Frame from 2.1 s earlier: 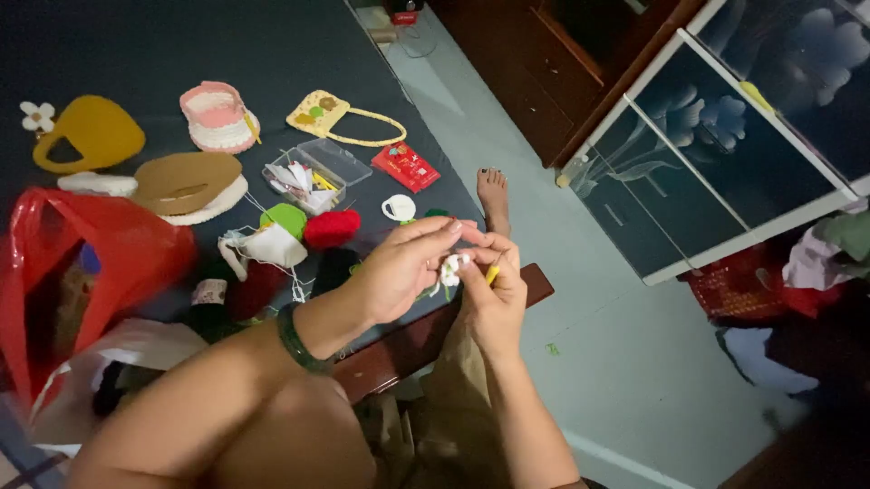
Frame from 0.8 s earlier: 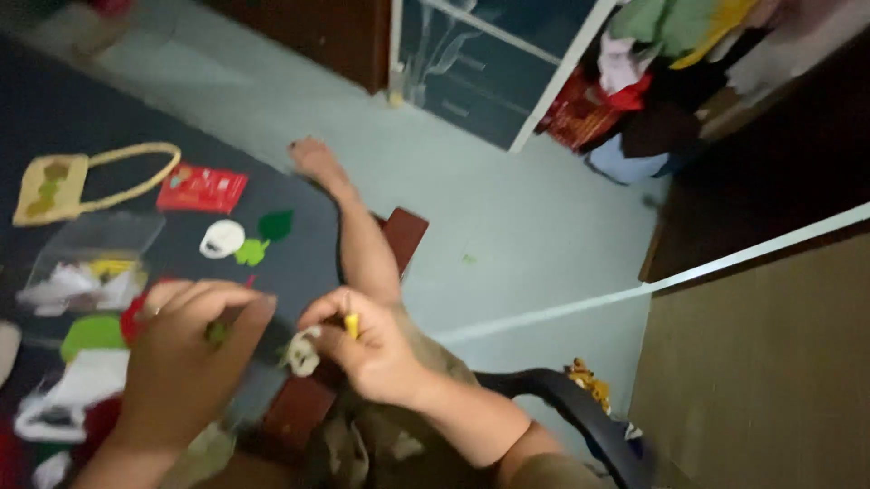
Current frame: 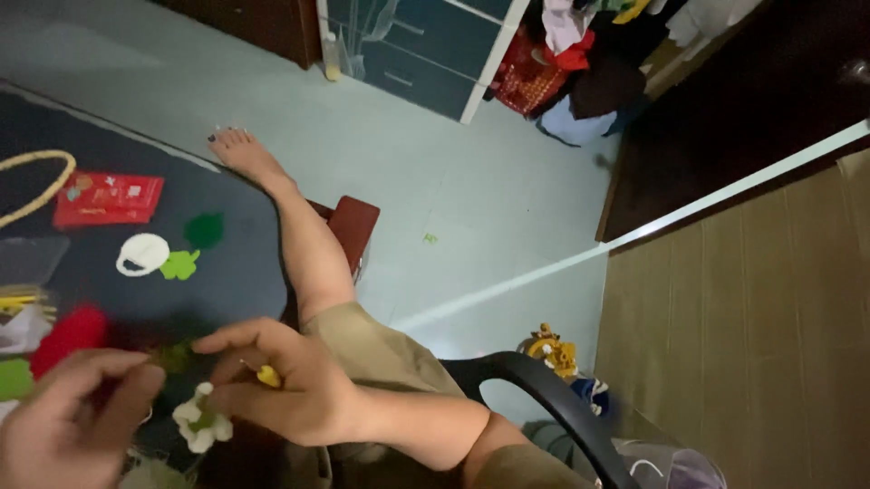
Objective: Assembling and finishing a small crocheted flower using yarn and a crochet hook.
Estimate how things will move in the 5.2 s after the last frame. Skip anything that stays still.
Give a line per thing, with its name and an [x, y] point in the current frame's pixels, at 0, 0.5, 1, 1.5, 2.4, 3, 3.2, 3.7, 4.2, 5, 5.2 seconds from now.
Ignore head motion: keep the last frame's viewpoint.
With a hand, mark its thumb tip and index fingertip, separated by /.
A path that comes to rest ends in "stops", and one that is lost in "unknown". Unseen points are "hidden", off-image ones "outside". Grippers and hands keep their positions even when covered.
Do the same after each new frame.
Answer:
white crocheted flower with green center: [203, 418] [213, 414] [197, 432] [206, 414] [158, 372] [77, 342] [54, 348] [68, 333] [120, 327] [129, 298] [139, 309]
yellow-handled crochet hook: [266, 375] [277, 384] [260, 390] [271, 386] [271, 348] [179, 341] [168, 341] [177, 312] [196, 298] [227, 292] [235, 283]
left hand: [151, 367]/[151, 370] [193, 380]/[202, 378] [206, 397]/[209, 377] [221, 399]/[213, 377] [141, 387]/[155, 365] [1, 375]/[32, 346] outside/[14, 343] [19, 355]/[47, 332] [119, 327]/[130, 314] [89, 311]/[116, 298] [106, 317]/[129, 298]
right hand: [215, 389]/[204, 343] [229, 396]/[231, 317] [206, 403]/[203, 321] [219, 389]/[211, 328] [208, 358]/[212, 280] [148, 347]/[126, 352] [113, 353]/[113, 359] [108, 321]/[109, 318] [125, 300]/[118, 296] [168, 306]/[172, 301] [179, 293]/[173, 266]

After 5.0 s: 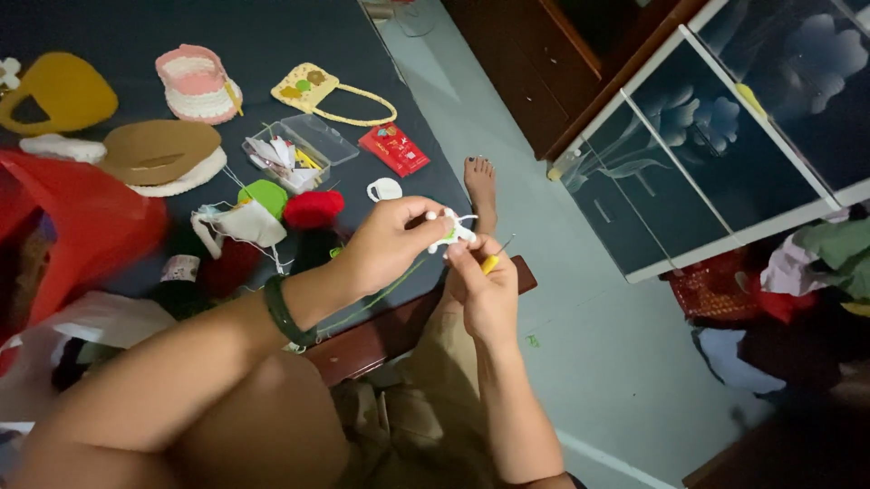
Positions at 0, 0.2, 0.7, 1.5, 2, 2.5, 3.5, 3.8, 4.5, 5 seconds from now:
white crocheted flower with green center: [450, 230] [449, 239] [459, 241] [458, 234] [460, 244] [445, 231] [457, 236] [459, 236] [464, 240] [465, 242]
yellow-handled crochet hook: [491, 264] [503, 262] [494, 287] [499, 276] [503, 282] [474, 276] [466, 266] [471, 261] [471, 264] [475, 267]
left hand: [442, 222]/[448, 225] [443, 231]/[453, 229] [463, 229]/[473, 229] [465, 228]/[478, 230] [464, 225]/[475, 230] [446, 215]/[459, 216] [452, 227]/[466, 218] [453, 224]/[471, 194] [460, 226]/[476, 199] [461, 230]/[477, 204]
right hand: [455, 248]/[458, 247] [475, 245]/[476, 229] [462, 248]/[468, 254] [465, 251]/[467, 260] [468, 258]/[468, 268] [502, 257]/[461, 249] [466, 268]/[466, 235] [468, 268]/[473, 229] [472, 266]/[472, 238] [474, 269]/[475, 239]

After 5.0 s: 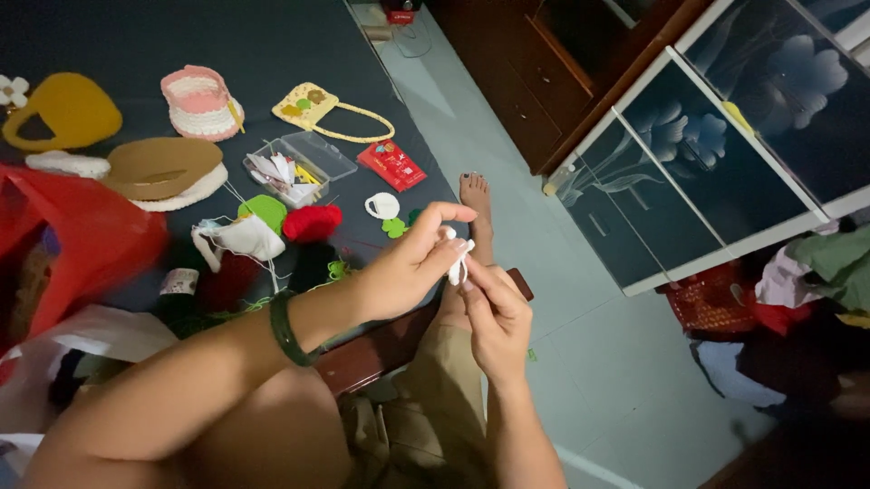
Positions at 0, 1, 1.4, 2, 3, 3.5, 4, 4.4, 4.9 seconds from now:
white crocheted flower with green center: [458, 255] [458, 262] [506, 266] [466, 268] [475, 304] [473, 307] [489, 315] [445, 308] [444, 285]
yellow-handled crochet hook: [468, 280] [471, 280] [521, 285] hidden hidden [462, 341] [473, 351] [438, 343] hidden
left hand: [453, 244]/[469, 219] [452, 247]/[466, 218] [432, 240]/[454, 233] [463, 258]/[494, 247] [472, 282]/[497, 279] [459, 281]/[466, 277] [438, 261]/[456, 245] [432, 259]/[441, 236] [450, 266]/[453, 267]
right hand: [466, 281]/[467, 252] [473, 281]/[473, 252] [517, 289]/[520, 261] [460, 288]/[467, 261] [481, 310]/[486, 289] [478, 314]/[480, 289] [484, 316]/[492, 298] [448, 312]/[448, 293] [445, 290]/[448, 261]

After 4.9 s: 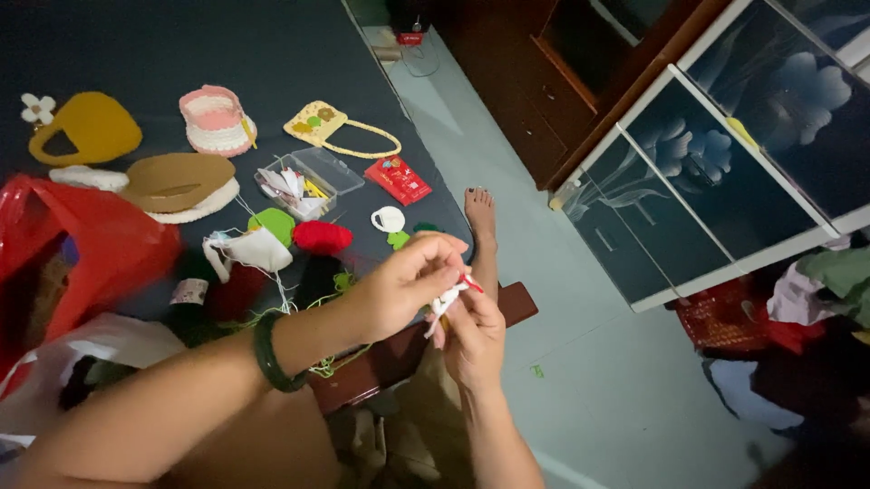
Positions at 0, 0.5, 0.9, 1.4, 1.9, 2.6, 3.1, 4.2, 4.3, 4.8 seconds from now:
white crocheted flower with green center: [450, 296] [450, 313] [436, 332] [451, 337] [445, 332] [451, 335] [452, 294] [447, 291] [446, 292] [440, 301]
yellow-handled crochet hook: hidden hidden hidden [458, 356] [459, 357] [462, 358] [469, 313] [465, 316] [463, 317] [455, 318]
left hand: [456, 277]/[458, 279] [448, 287]/[446, 286] [441, 327]/[466, 293] [434, 308]/[458, 296] [446, 318]/[434, 326] [431, 315]/[440, 320] [460, 332]/[456, 288] [435, 293]/[436, 295] [430, 292]/[421, 303] [417, 302]/[412, 307]
right hand: [450, 302]/[454, 273] [461, 322]/[457, 294] [455, 338]/[445, 318] [465, 340]/[455, 317] [458, 336]/[450, 312] [463, 337]/[458, 313] [464, 319]/[485, 295] [456, 321]/[455, 297] [457, 324]/[454, 299] [460, 328]/[452, 296]

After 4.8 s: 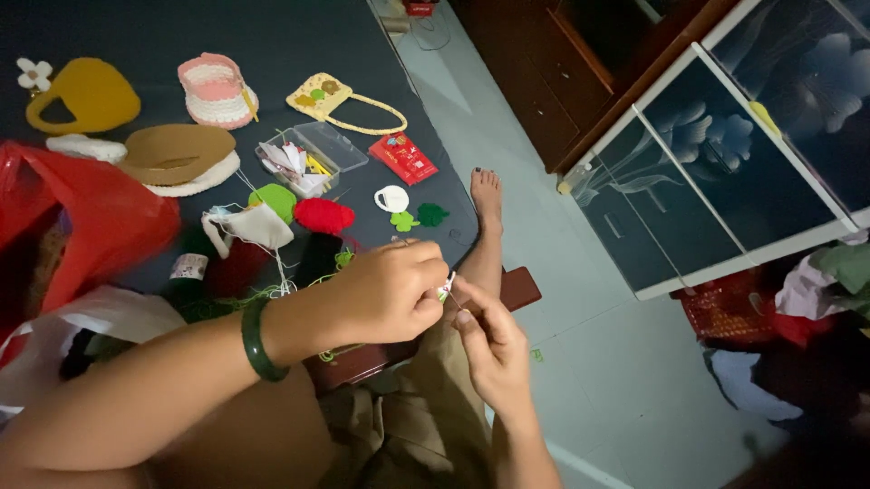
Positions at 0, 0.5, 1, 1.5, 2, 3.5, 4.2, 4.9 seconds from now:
white crocheted flower with green center: [444, 288] [445, 307] [444, 288] [438, 275] [432, 269] [469, 271] [470, 277] [464, 278]
yellow-handled crochet hook: [459, 306] [461, 312] [464, 300] [464, 293] [457, 290] [449, 332] [450, 340] [513, 293]
red yarn ball with strand: [324, 215] [324, 215] [324, 215] [359, 209] [356, 216] stops
left hand: [420, 288]/[416, 293] [433, 320]/[417, 309] [423, 287]/[444, 254] [437, 277]/[463, 249] [435, 278]/[455, 249] [455, 281]/[481, 249] [459, 278]/[479, 243] [452, 282]/[480, 256]
right hand: [464, 316]/[457, 283] [469, 318]/[458, 295] [473, 308]/[464, 282] [470, 303]/[467, 267] [463, 299]/[454, 271] [471, 285]/[478, 254] [470, 294]/[476, 257] [504, 290]/[511, 263]

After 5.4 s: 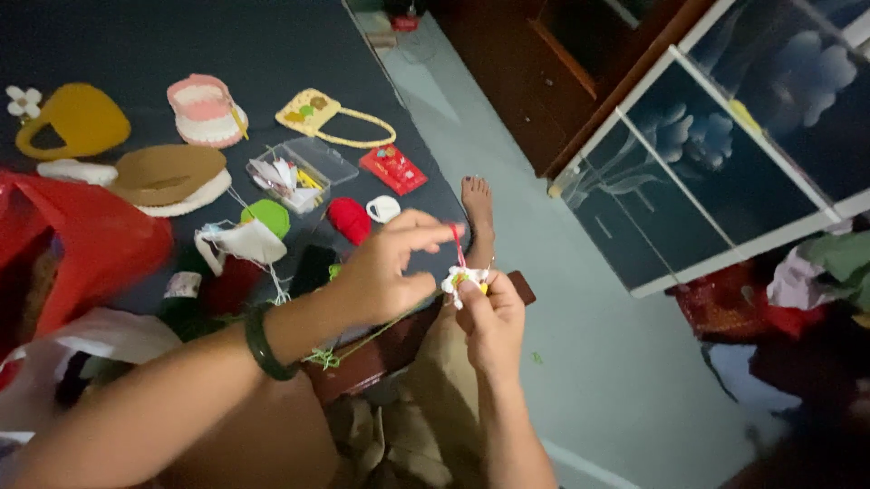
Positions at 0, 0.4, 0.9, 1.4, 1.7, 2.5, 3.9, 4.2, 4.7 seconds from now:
yellow-handled crochet hook: [484, 287] [483, 298] [485, 292] [485, 302] [458, 297] [458, 293] [463, 297] [463, 300] [475, 298]
left hand: [423, 276]/[459, 232] [413, 253]/[427, 253] [446, 290]/[452, 275] [438, 270]/[445, 265] [440, 273]/[448, 267] [436, 273]/[449, 274] [444, 272]/[482, 233] [446, 287]/[478, 220] [475, 310]/[494, 261]
right hand: [465, 281]/[465, 282] [463, 296]/[469, 295] [461, 284]/[470, 272] [500, 283]/[494, 259] [464, 307]/[466, 269] [460, 303]/[465, 263] [464, 308]/[470, 273] [465, 311]/[465, 280] [472, 308]/[469, 274]

